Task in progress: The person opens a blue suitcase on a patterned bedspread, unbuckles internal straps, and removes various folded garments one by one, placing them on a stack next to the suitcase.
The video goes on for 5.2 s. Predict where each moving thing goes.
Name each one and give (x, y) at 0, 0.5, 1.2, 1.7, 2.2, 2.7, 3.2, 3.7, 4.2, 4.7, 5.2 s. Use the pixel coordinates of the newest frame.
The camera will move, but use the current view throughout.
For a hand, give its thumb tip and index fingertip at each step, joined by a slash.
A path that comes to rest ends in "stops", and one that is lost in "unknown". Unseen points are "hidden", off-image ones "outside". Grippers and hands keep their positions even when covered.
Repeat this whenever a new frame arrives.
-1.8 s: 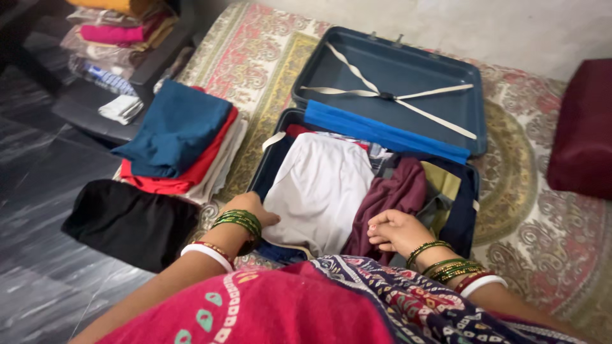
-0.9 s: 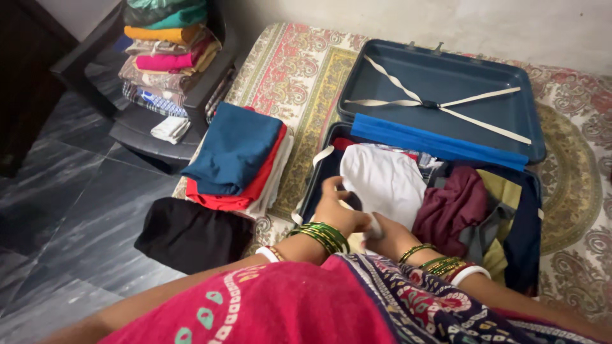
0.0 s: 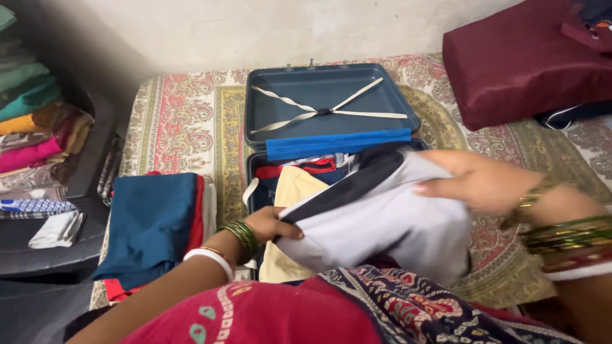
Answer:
white garment with dark trim: (378, 212) (376, 221) (380, 207) (335, 196) (267, 182) (179, 224) (119, 228) (88, 133) (139, 196) (156, 199) (156, 199)
left hand: (299, 237)/(302, 226) (320, 225)/(307, 227) (328, 206)/(322, 204) (323, 173)/(320, 171) (238, 172)/(255, 152) (183, 188)/(184, 128) (114, 193)/(139, 178) (77, 142)/(86, 132) (143, 228)/(139, 246) (262, 216)/(263, 219) (299, 209)/(267, 203)
right hand: (415, 190)/(407, 159) (429, 218)/(427, 222) (409, 194)/(402, 183) (352, 188)/(325, 176) (312, 160)/(294, 162) (224, 232)/(207, 179) (238, 231)/(233, 213) (257, 194)/(258, 190) (285, 194)/(284, 192) (344, 201)/(339, 200) (410, 204)/(401, 202)

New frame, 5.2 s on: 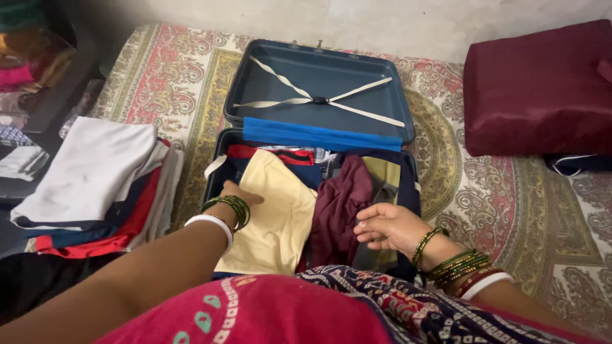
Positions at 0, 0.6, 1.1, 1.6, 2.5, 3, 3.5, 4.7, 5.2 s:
cream garment: (271, 212) (280, 212) (284, 210) (280, 209) (303, 189) (251, 143) (185, 103) (134, 153) (159, 144)
left hand: (262, 200)/(232, 186) (256, 214)/(269, 184) (259, 218)/(274, 186) (267, 207)/(261, 200) (264, 166)/(293, 153) (180, 98)/(181, 80) (82, 51)/outside (80, 141)/(143, 140) (108, 119)/(119, 123)
right hand: (364, 224)/(359, 219) (351, 220)/(344, 219) (350, 220)/(344, 217) (350, 218)/(343, 216) (330, 186)/(312, 194) (308, 143)/(297, 125) (280, 98)/(293, 81) (160, 110)/(114, 98) (248, 141)/(238, 145)

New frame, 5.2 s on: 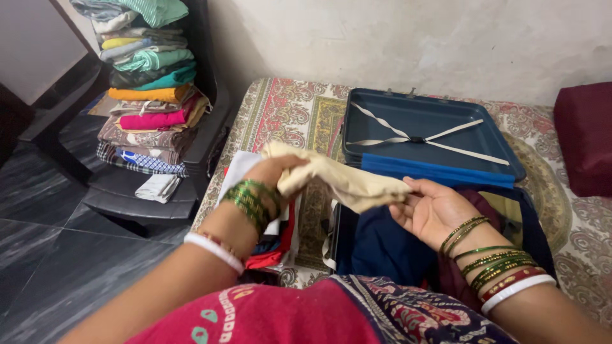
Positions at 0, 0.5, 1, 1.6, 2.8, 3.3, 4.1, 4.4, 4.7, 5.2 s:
cream garment: (335, 179) (259, 133) (262, 181) (291, 193) stops
navy blue garment: (390, 244) (390, 244) (390, 244) (390, 244) (390, 244) (413, 257) (395, 253) (436, 243) (513, 229) (539, 206)
left hand: (304, 157)/(305, 160) (246, 136)/(247, 133) (260, 198)/(226, 195) (346, 216)/(327, 195) (352, 280)/(338, 277) (395, 227)/(385, 201) (397, 228)/(382, 218) (436, 205)/(431, 210) (492, 194)/(498, 166) (415, 182)/(413, 165)
right hand: (410, 178)/(399, 181) (424, 187)/(410, 189) (439, 195)/(426, 196) (501, 224)/(485, 224) (522, 237)/(507, 239) (544, 240)/(528, 242) (537, 232)/(524, 234) (519, 219)/(500, 223) (495, 190)/(475, 189) (572, 187)/(553, 167)

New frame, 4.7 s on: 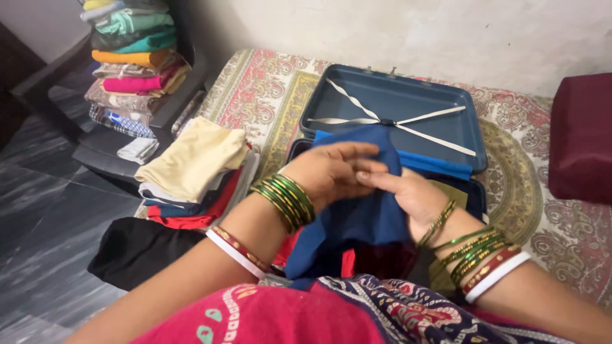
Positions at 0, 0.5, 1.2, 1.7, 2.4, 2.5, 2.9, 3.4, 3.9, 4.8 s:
navy blue garment: (354, 210) (402, 190) (451, 256) (453, 258) (445, 255) (444, 254) (447, 256) (442, 256) (429, 257) (433, 250)
left hand: (357, 175)/(381, 149) (322, 162)/(330, 145) (385, 242)/(363, 226) (396, 245)/(380, 215) (399, 243)/(372, 216) (399, 235)/(377, 208) (397, 252)/(417, 214) (397, 224)/(385, 209) (361, 229)/(357, 225) (355, 234)/(336, 229)
right hand: (367, 172)/(356, 171) (447, 175)/(442, 154) (517, 294)/(516, 279) (508, 282)/(489, 289) (498, 282)/(493, 295) (497, 282)/(493, 296) (496, 279)/(492, 297) (495, 279)/(492, 297) (502, 272)/(484, 280) (505, 244)/(481, 251)

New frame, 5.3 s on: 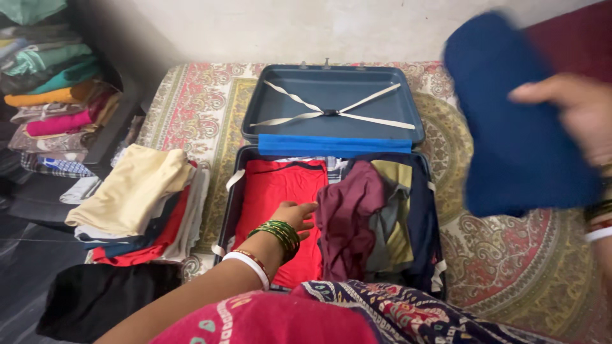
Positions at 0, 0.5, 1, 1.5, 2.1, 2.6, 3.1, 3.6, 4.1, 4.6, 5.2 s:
navy blue garment: (516, 115) (368, 213) (396, 213) (382, 209) (195, 175) (145, 200) (136, 195) stops
maroon garment: (349, 218) (349, 218) (349, 218) (349, 218) (349, 218) (349, 218) (349, 218) (349, 218) (349, 218) (349, 218) (363, 233)
left hand: (315, 204)/(296, 204) (299, 211)/(278, 210) (349, 214)/(347, 217) (366, 199)/(372, 202) (168, 159)/(175, 148) (111, 195)/(118, 185) (156, 197)/(136, 162) (161, 213)/(147, 183) (167, 203)/(153, 176) (280, 276)/(289, 257) (385, 218)/(386, 177)
right hand: (528, 89)/(508, 102) (324, 218)/(317, 208) (428, 219)/(427, 208) (402, 218)/(395, 220) (351, 200)/(353, 211) (341, 220)/(346, 229) (326, 225)/(331, 230) (318, 238)/(323, 243) (328, 242)/(332, 245) (353, 271)/(356, 261) (414, 286)/(423, 261)

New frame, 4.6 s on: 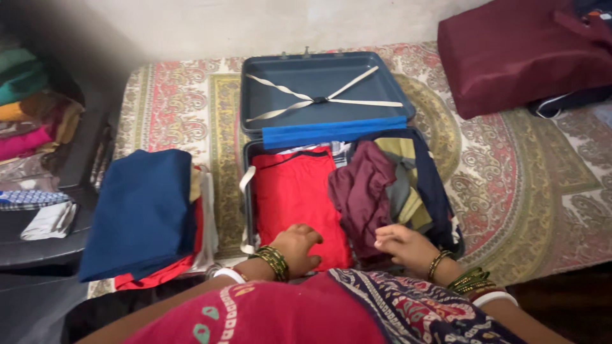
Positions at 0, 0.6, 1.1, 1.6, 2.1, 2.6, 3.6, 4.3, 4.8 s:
maroon garment: (361, 196) (388, 206) (362, 207) (345, 214) (327, 179) (360, 165) (353, 181) (397, 182) (379, 171)
left hand: (318, 260)/(319, 242) (404, 190)/(396, 153) (314, 162)/(317, 166) (299, 200)/(304, 175) (325, 138)/(368, 130) (341, 153)/(355, 120) (257, 161)/(264, 156) (369, 132)/(371, 129) (343, 145)/(338, 148)
right hand: (381, 245)/(379, 236) (440, 246)/(439, 224) (433, 221)/(428, 218) (407, 200)/(412, 198) (364, 155)/(377, 81) (342, 109)/(340, 103) (433, 131)/(428, 138) (410, 157)/(397, 148) (389, 153)/(376, 138)

